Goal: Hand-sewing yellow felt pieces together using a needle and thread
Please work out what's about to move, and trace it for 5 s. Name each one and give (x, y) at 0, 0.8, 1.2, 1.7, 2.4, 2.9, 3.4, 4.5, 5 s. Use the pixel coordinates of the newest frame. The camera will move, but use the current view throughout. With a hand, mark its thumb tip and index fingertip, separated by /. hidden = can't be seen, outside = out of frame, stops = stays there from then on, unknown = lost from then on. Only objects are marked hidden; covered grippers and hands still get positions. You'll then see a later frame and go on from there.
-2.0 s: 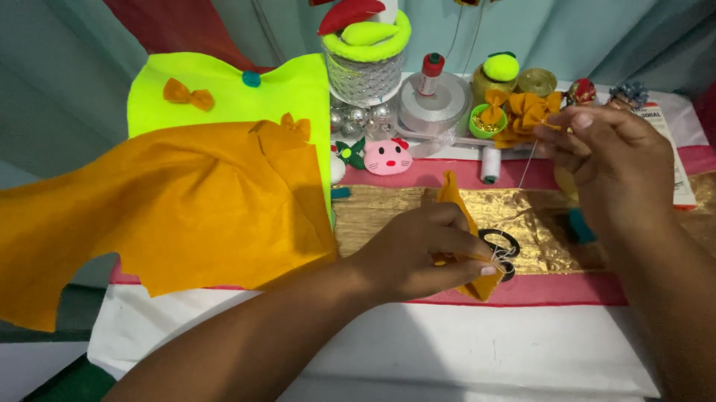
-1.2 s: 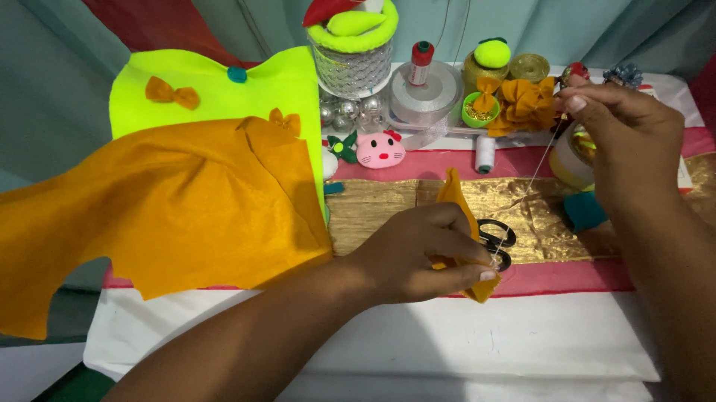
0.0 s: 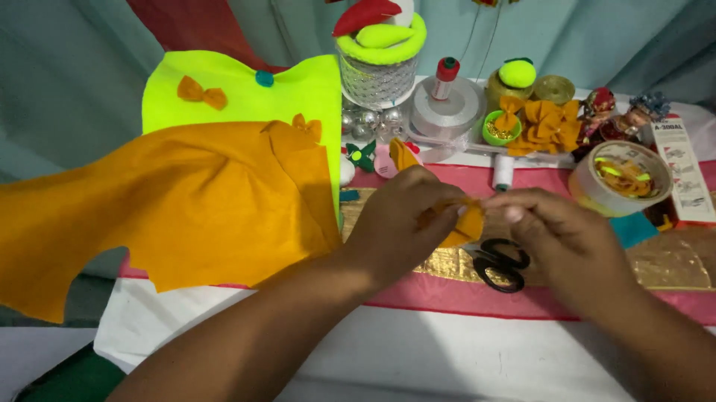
small folded yellow felt piece: (456, 219) (464, 230) (464, 231) (432, 176) (464, 226) (468, 232) (464, 225) (472, 218) (490, 227)
sewing needle with white thread: (488, 205) (479, 227) (479, 228) (480, 229) (484, 227) (489, 208) (485, 200) (491, 201) (550, 169)
left hand: (459, 211)/(471, 198) (474, 223)/(484, 217) (476, 227)/(484, 218) (479, 237)/(479, 238) (469, 221)/(475, 206) (473, 228)/(485, 212) (468, 220)/(475, 207) (473, 220)/(473, 209) (496, 287)/(503, 275)
right hand: (512, 214)/(491, 202) (493, 237)/(488, 170) (486, 237)/(481, 173) (486, 231)/(479, 173) (490, 254)/(509, 158) (512, 214)/(471, 207) (514, 213)/(503, 159) (513, 195)/(488, 194) (555, 158)/(557, 162)

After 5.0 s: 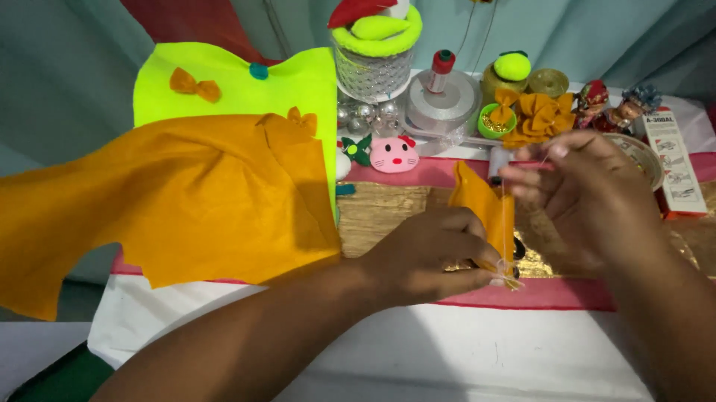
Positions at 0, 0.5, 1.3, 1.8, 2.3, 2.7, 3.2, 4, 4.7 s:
small folded yellow felt piece: (486, 218) (493, 226) (496, 233) (499, 234) (469, 202) (439, 173) (445, 178) (442, 174) (448, 174)
sewing needle with white thread: (544, 160) (551, 129) (581, 115) (618, 98) (607, 127) (467, 225) (477, 222) (479, 217) (486, 207)
left hand: (491, 277)/(498, 266) (492, 284)/(503, 275) (499, 299)/(508, 283) (498, 304)/(506, 289) (480, 243)/(489, 232) (460, 210)/(471, 198) (464, 213)/(475, 200) (470, 220)/(471, 211) (483, 254)/(480, 193)
right hand: (548, 149)/(550, 153) (568, 124)/(572, 127) (602, 105)/(605, 108) (626, 95)/(630, 100) (615, 122)/(612, 124) (483, 228)/(478, 230) (490, 225)/(491, 239) (483, 223)/(484, 239) (525, 176)/(515, 179)

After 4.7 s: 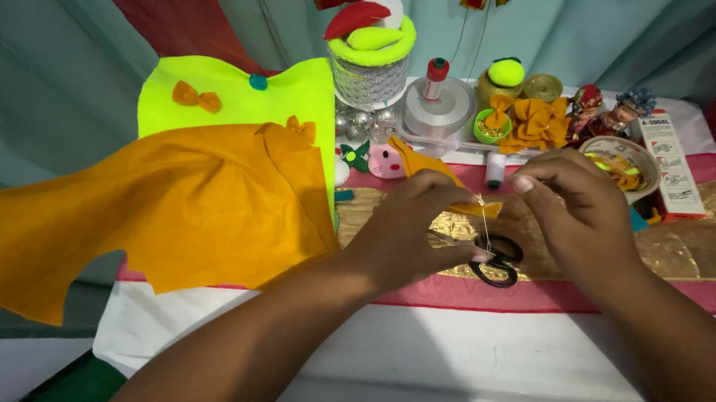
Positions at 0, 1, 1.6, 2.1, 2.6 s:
small folded yellow felt piece: (445, 179) (448, 189) (448, 183) (432, 171) (419, 168)
sewing needle with white thread: (483, 210) (472, 200) (547, 196) (503, 232) (473, 289)
left hand: (480, 256)/(477, 196) (475, 237)/(473, 223) (457, 227)/(474, 204) (442, 205)/(467, 192) (418, 169)/(427, 150)
right hand: (521, 179)/(511, 182) (500, 204)/(466, 208) (571, 174)/(567, 175) (522, 237)/(522, 246) (487, 284)/(468, 284)

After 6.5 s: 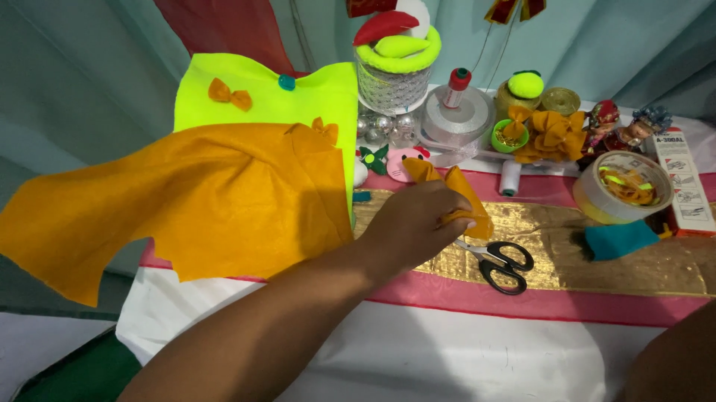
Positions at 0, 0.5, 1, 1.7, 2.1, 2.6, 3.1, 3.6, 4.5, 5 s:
small folded yellow felt piece: (461, 195) (457, 187) (464, 206) (464, 207) (461, 195) (453, 183) (460, 188) (489, 219) (505, 234) (509, 241)
sewing needle with white thread: hidden (485, 206) (476, 213) (476, 213) (476, 211) (480, 210) (487, 215) (555, 152) (658, 110) (675, 100)
left hand: (465, 221)/(468, 209) (458, 203)/(475, 193) (463, 203)/(473, 201) (463, 207)/(472, 201) (466, 213)/(465, 208) (471, 214)/(463, 222) (479, 224)/(485, 221) (496, 260)/(501, 255) (499, 282)/(515, 277) (501, 293)/(514, 293)

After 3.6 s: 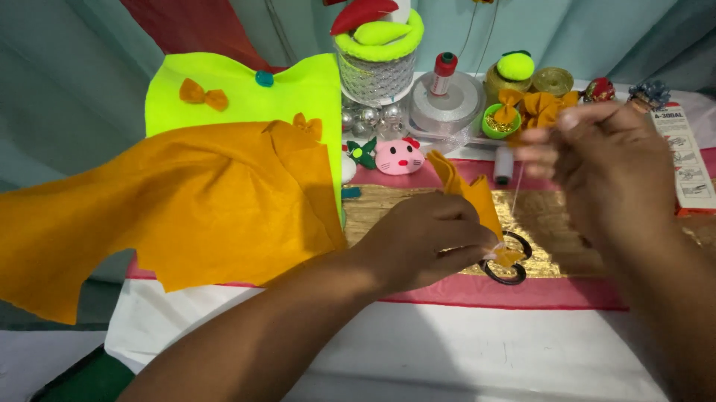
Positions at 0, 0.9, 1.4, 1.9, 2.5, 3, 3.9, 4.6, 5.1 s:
small folded yellow felt piece: (477, 207) (493, 221) (497, 228) (482, 209) (452, 181) (449, 181) (453, 191) (455, 196) (456, 199)
sewing needle with white thread: (543, 132) (651, 82) (667, 69) (670, 109) (481, 218) (489, 211) (498, 212) (467, 203) (467, 202)
left hand: (485, 248)/(490, 242) (489, 271)/(505, 265) (491, 282)/(506, 281) (481, 259)/(489, 253) (466, 228)/(479, 215) (468, 229)/(476, 222) (447, 188)/(458, 182) (452, 196)/(461, 194) (458, 198)/(459, 202)
right hand: (559, 119)/(559, 122) (670, 61)/(666, 64) (681, 59)/(672, 61) outside/(713, 79) (488, 215)/(478, 229) (502, 199)/(495, 213) (511, 205)/(491, 217) (479, 211)/(472, 211) (479, 209)/(471, 214)

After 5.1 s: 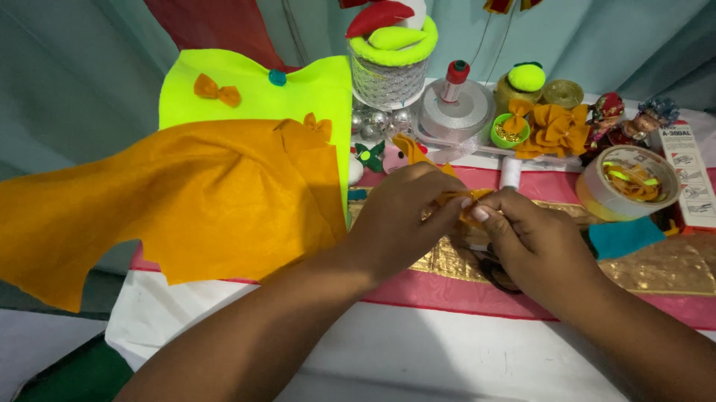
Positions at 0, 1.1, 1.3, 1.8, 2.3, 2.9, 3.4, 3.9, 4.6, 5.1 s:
small folded yellow felt piece: (463, 201) (459, 194) (458, 194) (458, 191) (456, 201) (458, 192) (454, 192) (459, 195) (477, 218) (489, 213)
sewing needle with white thread: (473, 205) (474, 205) (475, 204) (493, 212) (581, 182) (651, 157) (622, 116) (641, 117) (520, 165) (634, 124)
left hand: (466, 199)/(466, 204) (462, 196)/(464, 192) (463, 199)/(467, 191) (469, 213)/(480, 204) (478, 216)/(480, 205) (466, 199)/(466, 201) (463, 197)/(462, 201) (465, 203)/(465, 204) (487, 234)/(490, 230) (489, 244)/(490, 236)
right hand: (485, 213)/(476, 218) (476, 236)/(464, 198) (480, 235)/(465, 197) (496, 219)/(507, 231) (606, 180)/(601, 194) (682, 152)/(666, 177) (645, 120)/(645, 121) (644, 123)/(634, 129) (534, 172)/(519, 161) (652, 109)/(653, 115)

